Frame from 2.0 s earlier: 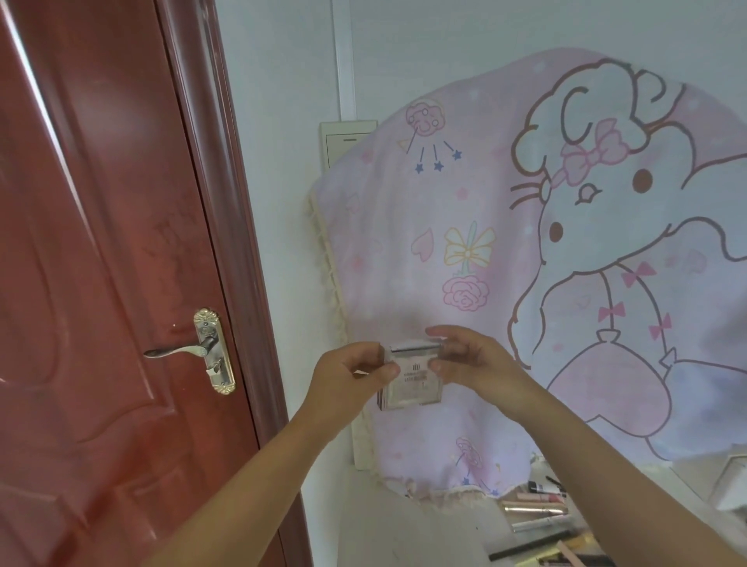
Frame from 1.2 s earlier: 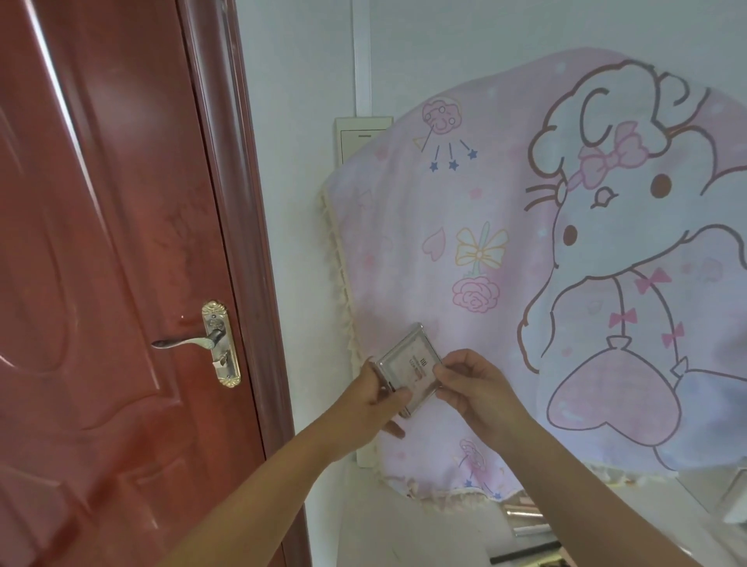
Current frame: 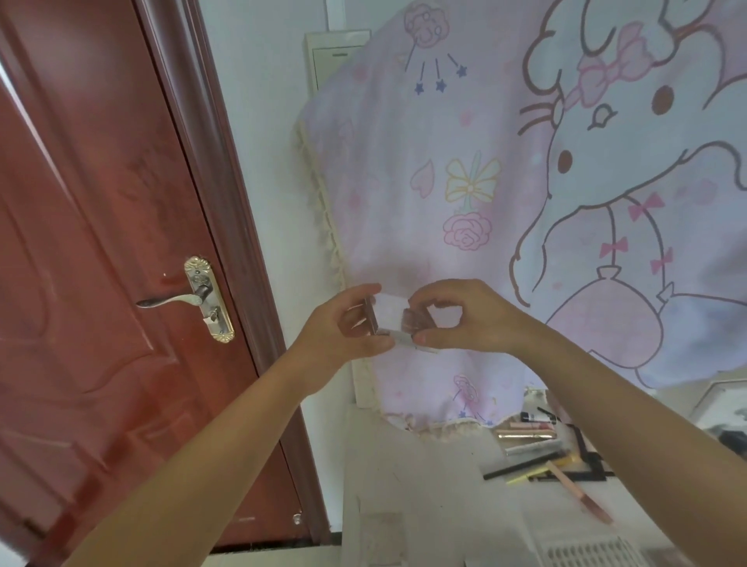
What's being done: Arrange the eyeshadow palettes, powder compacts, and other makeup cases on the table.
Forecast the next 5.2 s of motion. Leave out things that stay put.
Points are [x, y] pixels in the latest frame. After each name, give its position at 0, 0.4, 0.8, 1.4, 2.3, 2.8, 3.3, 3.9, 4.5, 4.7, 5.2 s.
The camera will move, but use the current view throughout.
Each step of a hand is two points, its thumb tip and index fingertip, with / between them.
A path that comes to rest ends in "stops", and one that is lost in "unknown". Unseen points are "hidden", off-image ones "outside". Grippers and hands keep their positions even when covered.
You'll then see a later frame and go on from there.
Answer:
small silver square highlighter compact: [400, 319] [411, 342] [416, 374] [436, 534] outside [448, 551] stops
silver rectangular mirrored powder compact: hidden outside outside outside outside [506, 503] [535, 285] [510, 335] [477, 424] [484, 461] [538, 552]
left hand: [388, 342]/[386, 287] [391, 367]/[390, 312] [398, 399]/[401, 343] outside/[412, 527] outside [482, 551]/[463, 472] [507, 305]/[508, 280] [487, 358]/[476, 315] [466, 449]/[457, 393] [471, 490]/[461, 444] outside/[488, 537]
right hand: [410, 336]/[402, 307] [415, 367]/[399, 342] [425, 370]/[406, 348] [437, 464]/[450, 494] outside [529, 534]/[498, 489] [525, 306]/[509, 294] [510, 314]/[490, 305] [476, 371]/[494, 403] [484, 406]/[501, 434] [519, 482]/[549, 497]

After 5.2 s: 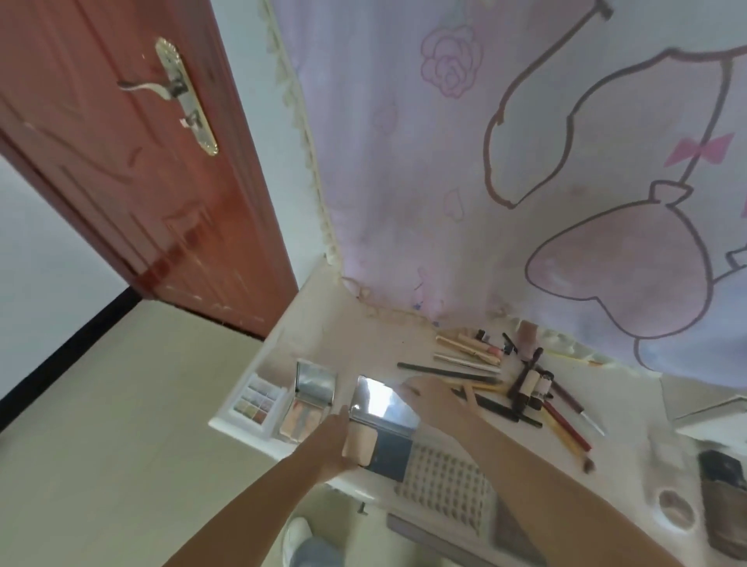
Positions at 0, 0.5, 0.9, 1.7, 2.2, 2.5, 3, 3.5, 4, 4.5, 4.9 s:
silver rectangular mirrored powder compact: [379, 437] [379, 437] [367, 448] [381, 467] stops
clear false eyelash case: [446, 485] [446, 485] [446, 485] [435, 485] [485, 461] [561, 422] [588, 404] [582, 459] [406, 488] [360, 435] [417, 435]
slim peach makeup tube: [472, 400] [472, 400] [472, 400] [472, 400] [472, 400] [472, 400] [472, 400] [472, 400] [443, 422] [414, 445] [490, 370]
left hand: [365, 462]/[361, 409] [356, 454]/[348, 416] [334, 451]/[333, 431] [387, 557]/[393, 503] [459, 495]/[439, 406] [524, 456]/[499, 349] [565, 409]/[534, 344] [529, 445]/[523, 379] [353, 474]/[364, 434] [309, 428]/[314, 418] [366, 444]/[359, 412]
right hand: [400, 381]/[416, 404] [388, 391]/[389, 406] [382, 405]/[378, 415] [447, 544]/[442, 453] [518, 534]/[474, 418] [620, 504]/[543, 381] [596, 438]/[534, 367] [601, 397]/[531, 378] [478, 356]/[470, 378] [415, 459]/[417, 453] [504, 377]/[505, 372]

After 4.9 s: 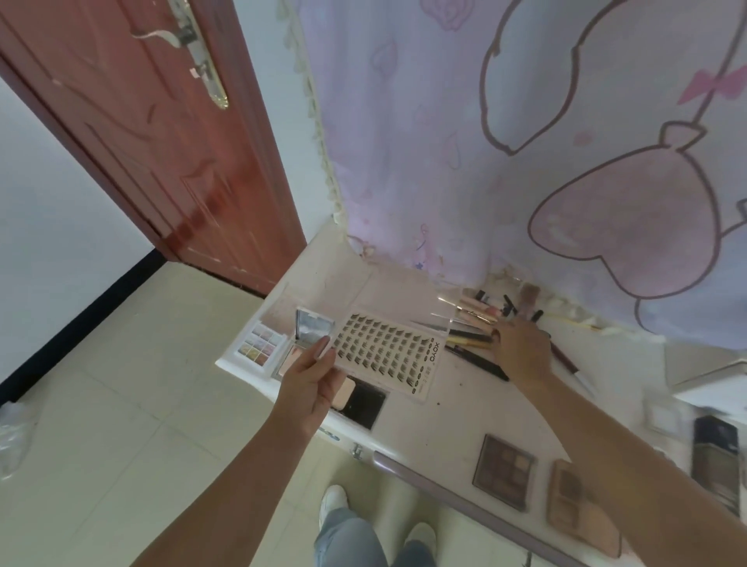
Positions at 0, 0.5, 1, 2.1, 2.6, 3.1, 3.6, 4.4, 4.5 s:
clear false eyelash case: [386, 352] [442, 430] [433, 437] [433, 437] [431, 429] stops
dark nine-pan eyeshadow palette: [504, 471] [504, 471] [504, 471] [504, 471] [506, 472] [555, 406] [607, 278] [581, 280] [578, 281]
slim peach makeup tube: [484, 321] [470, 316] stops
left hand: [344, 364]/[345, 343] [395, 437]/[400, 402] [388, 446]/[385, 422] [396, 447]/[386, 419] [433, 448]/[436, 428] [522, 384]/[542, 376] [571, 294]/[609, 252] [554, 281]/[568, 251] [552, 282]/[565, 252]
right hand: [499, 332]/[502, 328] [525, 363]/[529, 357] [505, 374]/[503, 372] [509, 387]/[507, 361] [499, 501]/[499, 438] [553, 449]/[530, 383] [655, 294]/[640, 275] [588, 303]/[577, 266] [589, 300]/[580, 265]

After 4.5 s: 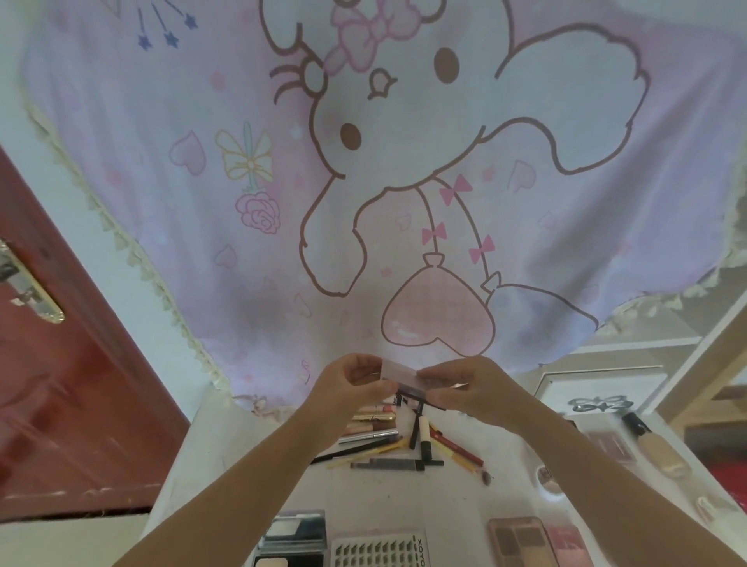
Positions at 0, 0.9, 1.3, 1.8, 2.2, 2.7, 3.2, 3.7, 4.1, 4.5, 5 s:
dark nine-pan eyeshadow palette: [409, 381] [407, 387] [413, 411] [445, 546] [466, 549] [480, 552] [478, 557] [492, 557] stops
peach four-pan contour palette: [522, 545] [522, 545] [522, 545] [522, 545] [522, 545] [522, 545] [522, 545] [525, 549] [541, 447] [554, 394] [539, 406]
left hand: [395, 387]/[393, 365] [390, 394]/[394, 372] [388, 430]/[401, 394] outside/[435, 535] outside/[439, 548] outside outside outside/[463, 542] [529, 485]/[508, 423] [522, 418]/[516, 371] [504, 435]/[502, 385]
right hand: [423, 389]/[409, 365] [417, 390]/[409, 373] [432, 371]/[422, 389] [468, 467]/[467, 505] [461, 482]/[467, 503] [452, 487]/[473, 508] [476, 503]/[473, 496] outside/[500, 531] [553, 486]/[524, 438] [542, 413]/[532, 388] [541, 358]/[519, 375]

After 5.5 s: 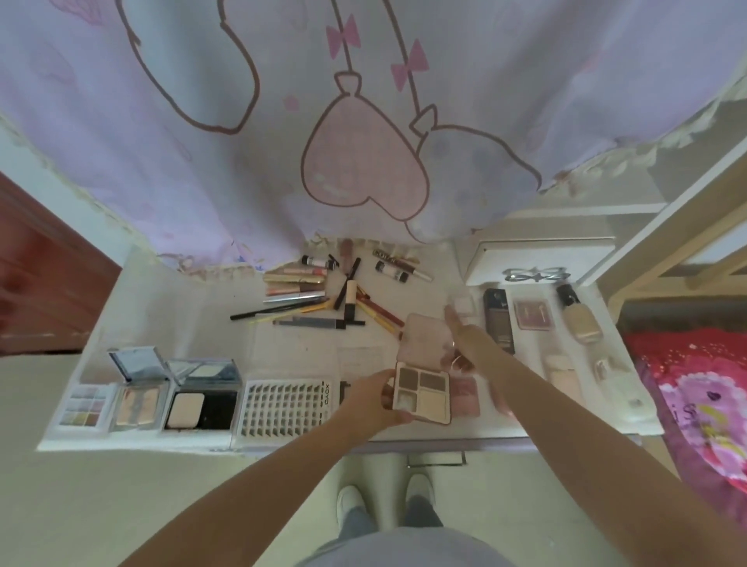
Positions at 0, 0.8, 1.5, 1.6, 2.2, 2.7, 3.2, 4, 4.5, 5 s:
peach four-pan contour palette: [423, 383] [418, 390] [422, 404] stops
small pink blush case: [463, 396] [463, 396] [461, 408] [463, 405] [457, 309] [454, 257] [445, 242] [443, 266] [444, 263] [429, 282]
left hand: [411, 419]/[405, 379] [382, 423]/[387, 413] [390, 402]/[393, 385] [396, 397]/[398, 379] [431, 304]/[445, 298] [425, 252]/[441, 247] [421, 267]/[429, 234] [415, 256]/[423, 257] [424, 263]/[429, 243] [421, 317]/[431, 268]
right hand: [444, 305]/[441, 354] [422, 348]/[428, 365] [469, 440]/[453, 399] [463, 423]/[452, 388] [472, 332]/[446, 298] [461, 286]/[454, 252] [457, 262]/[457, 240] [460, 248]/[465, 246] [442, 296]/[427, 235] [433, 307]/[423, 265]

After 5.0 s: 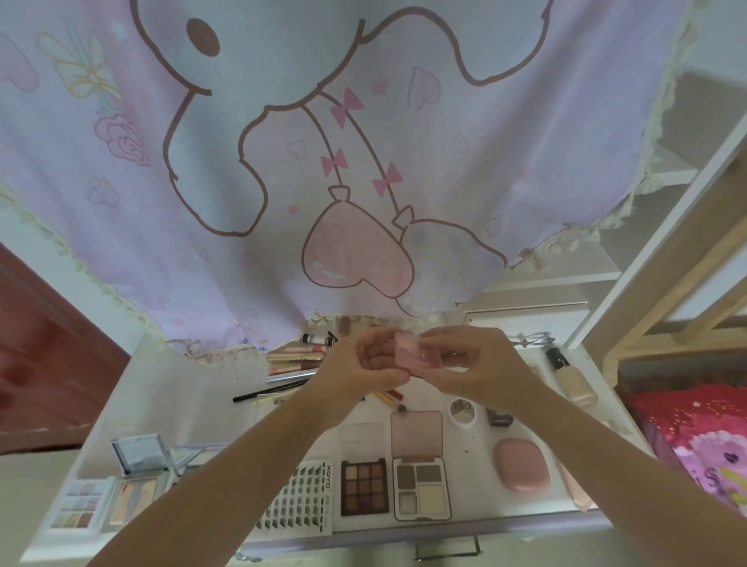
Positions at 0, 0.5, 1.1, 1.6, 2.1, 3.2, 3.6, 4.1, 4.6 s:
small pink blush case: [412, 354] [423, 376] [469, 442] [481, 479] [476, 470] [528, 469] stops
rounded pink cushion compact: [521, 464] [521, 464] [521, 464] [521, 464] [521, 464] [550, 385] [564, 389] [545, 435] [526, 474]
left hand: [410, 386]/[415, 341] [407, 411]/[422, 359] [455, 455]/[449, 441] [469, 492]/[460, 466] [462, 497]/[457, 480] [576, 421]/[544, 366] [596, 432]/[554, 368] [531, 480]/[521, 436] [512, 498]/[507, 494]
right hand: [421, 377]/[409, 338] [436, 356]/[422, 350] [474, 413]/[471, 424] [485, 434]/[482, 445] [474, 432]/[466, 431] [561, 420]/[525, 358] [580, 417]/[549, 366] [560, 393]/[558, 405] [525, 419]/[532, 431]

